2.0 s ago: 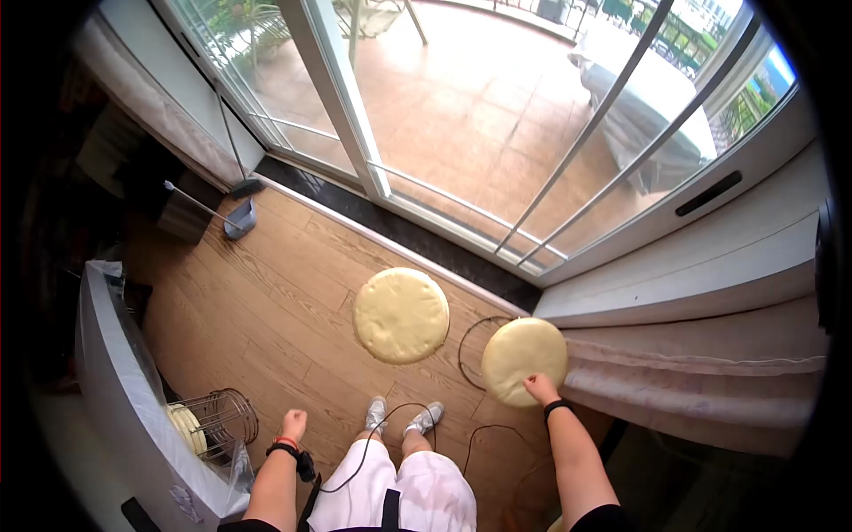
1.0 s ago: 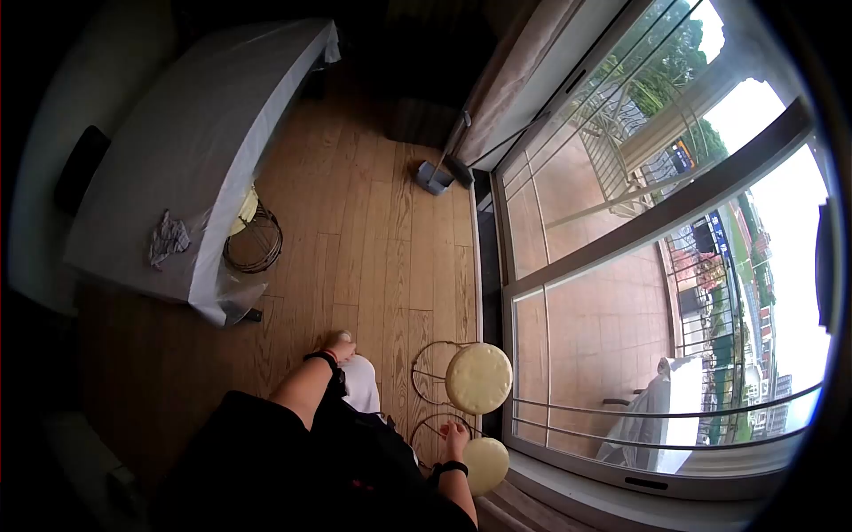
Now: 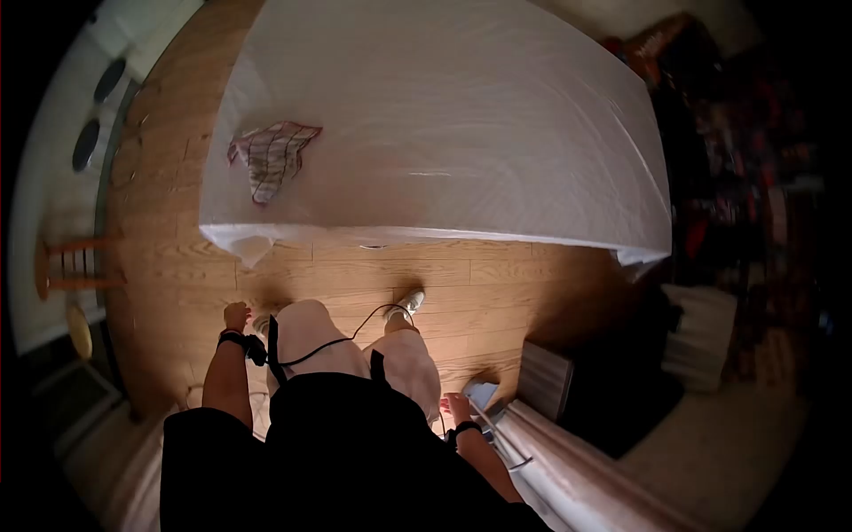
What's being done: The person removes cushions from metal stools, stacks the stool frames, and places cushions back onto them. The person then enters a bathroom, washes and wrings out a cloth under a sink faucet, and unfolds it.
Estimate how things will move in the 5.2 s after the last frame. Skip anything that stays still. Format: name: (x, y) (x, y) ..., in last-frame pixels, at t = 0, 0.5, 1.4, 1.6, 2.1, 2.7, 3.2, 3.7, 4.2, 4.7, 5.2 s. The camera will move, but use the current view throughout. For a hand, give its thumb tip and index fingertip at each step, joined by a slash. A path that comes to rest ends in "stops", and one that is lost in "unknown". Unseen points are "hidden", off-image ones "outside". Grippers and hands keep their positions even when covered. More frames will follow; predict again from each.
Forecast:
stool with smooth cream seat: hidden hidden (380, 226) (380, 226) (389, 238) (430, 296) (423, 323) (453, 338) (516, 490) (410, 468) (411, 435)
stool with pale cross-stitched seat: hidden hidden (377, 231) (377, 231) (384, 248) hidden hidden (422, 314) stops
stool with yellow cross-stitched seat: hidden hidden (378, 239) (378, 239) (385, 257) hidden hidden hidden hidden hidden hidden
stool with yellow cross-stitched seat: hidden hidden (379, 246) (379, 246) (385, 264) hidden hidden hidden hidden hidden hidden
left hand: (247, 300)/(251, 305) (388, 395)/(390, 392) (498, 353)/(500, 349) (497, 356)/(498, 352) (481, 380)/(483, 375) (434, 367)/(430, 365) (409, 339)/(401, 351) (448, 386)/(438, 387) (532, 523)/(505, 517) (442, 467)/(441, 467) (437, 434)/(439, 431)
right hand: (446, 389)/(443, 392) (511, 292)/(513, 294) (394, 240)/(389, 245) (397, 241)/(386, 249) (404, 262)/(404, 267) (454, 331)/(451, 329) (459, 251)/(458, 253) (480, 282)/(468, 274) (549, 486)/(519, 451) (380, 486)/(379, 479) (386, 448)/(376, 445)

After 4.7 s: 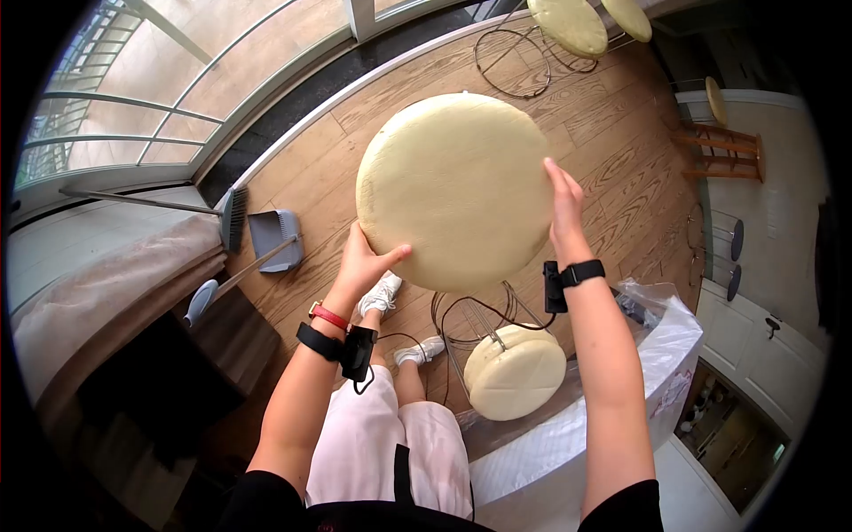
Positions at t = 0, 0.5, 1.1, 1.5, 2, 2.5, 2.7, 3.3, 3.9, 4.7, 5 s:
stool with smooth cream seat: (457, 192) (409, 195) (460, 81) (471, 63) stops
stool with pale cross-stitched seat: (516, 374) (516, 374) (516, 374) (516, 374) (522, 377) (567, 438) (595, 481) (399, 264) (332, 178) (350, 115) (346, 125)
left hand: (407, 245)/(380, 218) (378, 233)/(363, 227) (442, 94)/(447, 106) (489, 202)/(478, 205) (524, 368)/(513, 343) (570, 437)/(558, 414) (590, 501)/(582, 468) (345, 334)/(324, 299) (303, 216)/(298, 221) (353, 164)/(358, 168) (467, 305)/(460, 298)
right hand: (551, 160)/(539, 163) (459, 166)/(468, 156) (485, 448)/(490, 441) (465, 462)/(467, 458) (534, 410)/(524, 398) (575, 470)/(568, 454) (603, 512)/(596, 494) (506, 248)/(504, 235) (369, 147)/(385, 135) (464, 423)/(467, 419) (499, 422)/(501, 421)

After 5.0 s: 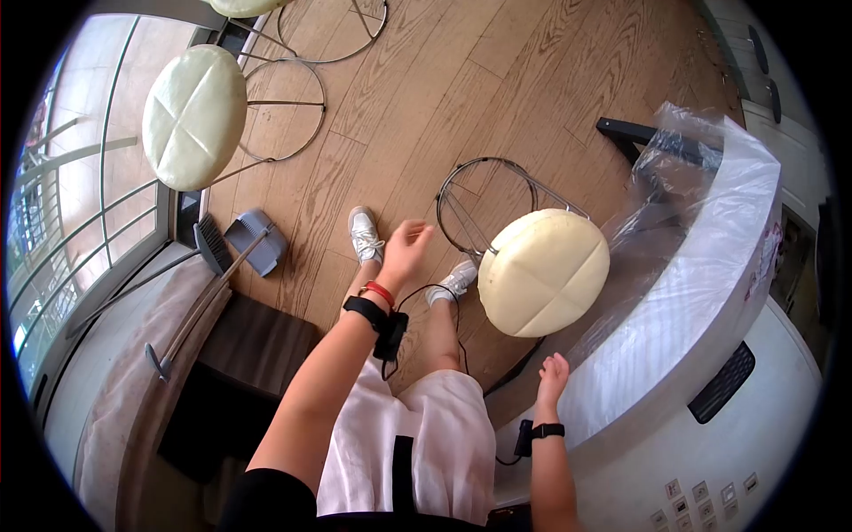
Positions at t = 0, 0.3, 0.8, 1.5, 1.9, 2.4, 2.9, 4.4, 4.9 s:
stool with yellow cross-stitched seat: (546, 274) (546, 274) (561, 298) (708, 505) (408, 118) (385, 113) (360, 88) (362, 81) (362, 81)
left hand: (426, 224)/(419, 217) (548, 265)/(515, 233) (564, 296)/(524, 277) outside (327, 192)/(295, 160) (327, 148)/(306, 137) (306, 123)/(287, 116) (354, 226)/(374, 214) outside
right hand: (548, 356)/(552, 352) (595, 304)/(574, 298) (615, 332)/(600, 320) unknown

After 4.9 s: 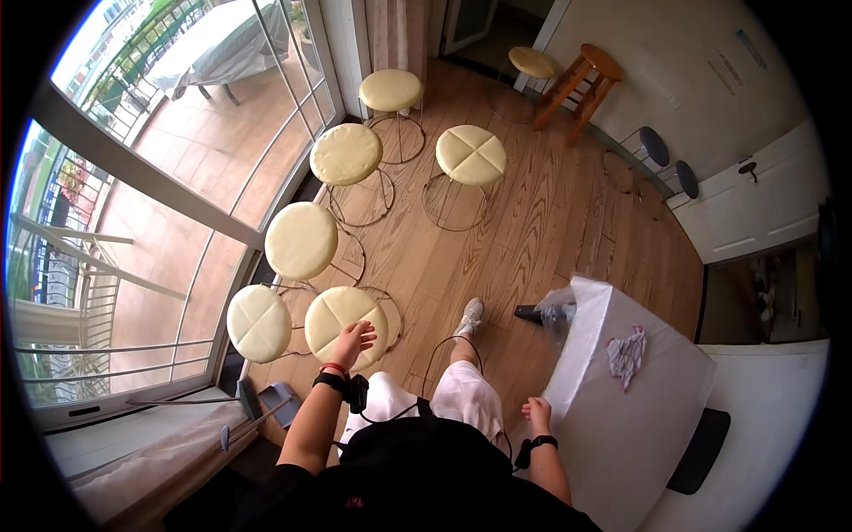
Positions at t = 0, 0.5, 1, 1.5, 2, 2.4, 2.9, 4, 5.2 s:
stool with yellow cross-stitched seat: (470, 154) (470, 154) (470, 154) (470, 154) (470, 154) (470, 154) (470, 154) (433, 152) (433, 145)
left hand: (363, 320)/(367, 321) (379, 357)/(384, 358) (381, 254)/(386, 258) (381, 255)/(385, 257) (385, 220)/(389, 223) (379, 182)/(376, 193) (365, 144)/(349, 170) (429, 159)/(420, 175) unknown
right hand: (529, 397)/(526, 400) (568, 278)/(567, 281) (564, 194)/(564, 199) (564, 160)/(565, 165) (570, 165)/(571, 169) (512, 102)/(515, 104) (402, 78)/(415, 75) (430, 126)/(430, 119) unknown

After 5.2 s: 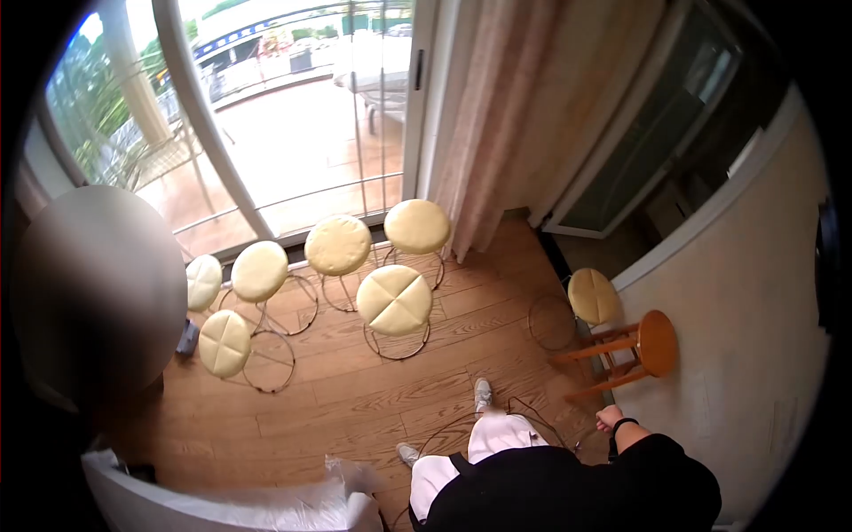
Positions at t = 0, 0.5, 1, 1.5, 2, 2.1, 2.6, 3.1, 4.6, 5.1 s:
white cloth with red stripes: hidden (587, 287) (594, 176) (659, 175) (704, 189) (709, 195) (723, 197) (721, 193) (720, 209) (724, 207)
chrome faucet handle: hidden hidden hidden hidden hidden hidden (741, 209) (734, 228) stops

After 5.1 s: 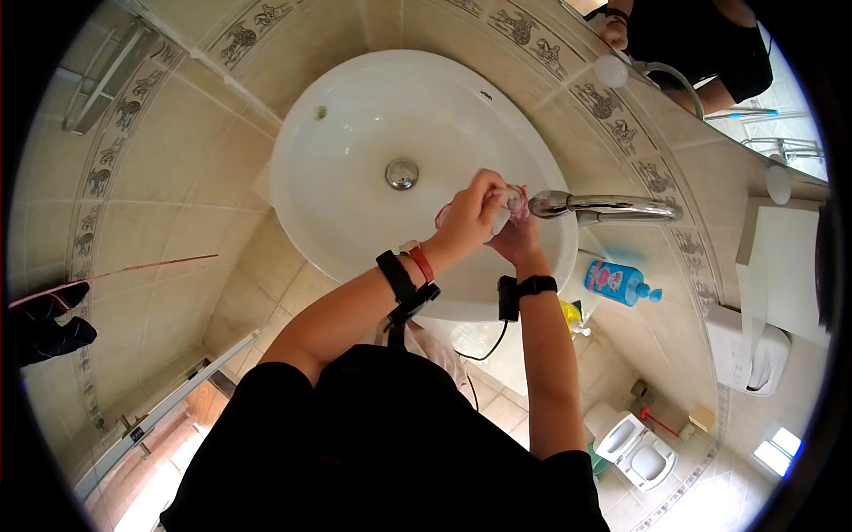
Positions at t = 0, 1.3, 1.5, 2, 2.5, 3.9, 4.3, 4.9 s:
white cloth with red stripes: (506, 207) (498, 206) (496, 209) (492, 210) (492, 225) (501, 213) (496, 208) (500, 199)
left hand: (500, 196)/(504, 185) (498, 172)/(511, 184) (500, 178)/(503, 189) (495, 166)/(514, 185) (479, 178)/(479, 180) (488, 181)/(485, 177) (500, 168)/(492, 186) (492, 215)/(487, 176)
right hand: (523, 186)/(494, 185) (497, 174)/(506, 181) (507, 178)/(506, 191) (494, 183)/(496, 189) (520, 217)/(510, 222) (526, 206)/(522, 205) (515, 178)/(514, 188) (535, 204)/(531, 195)

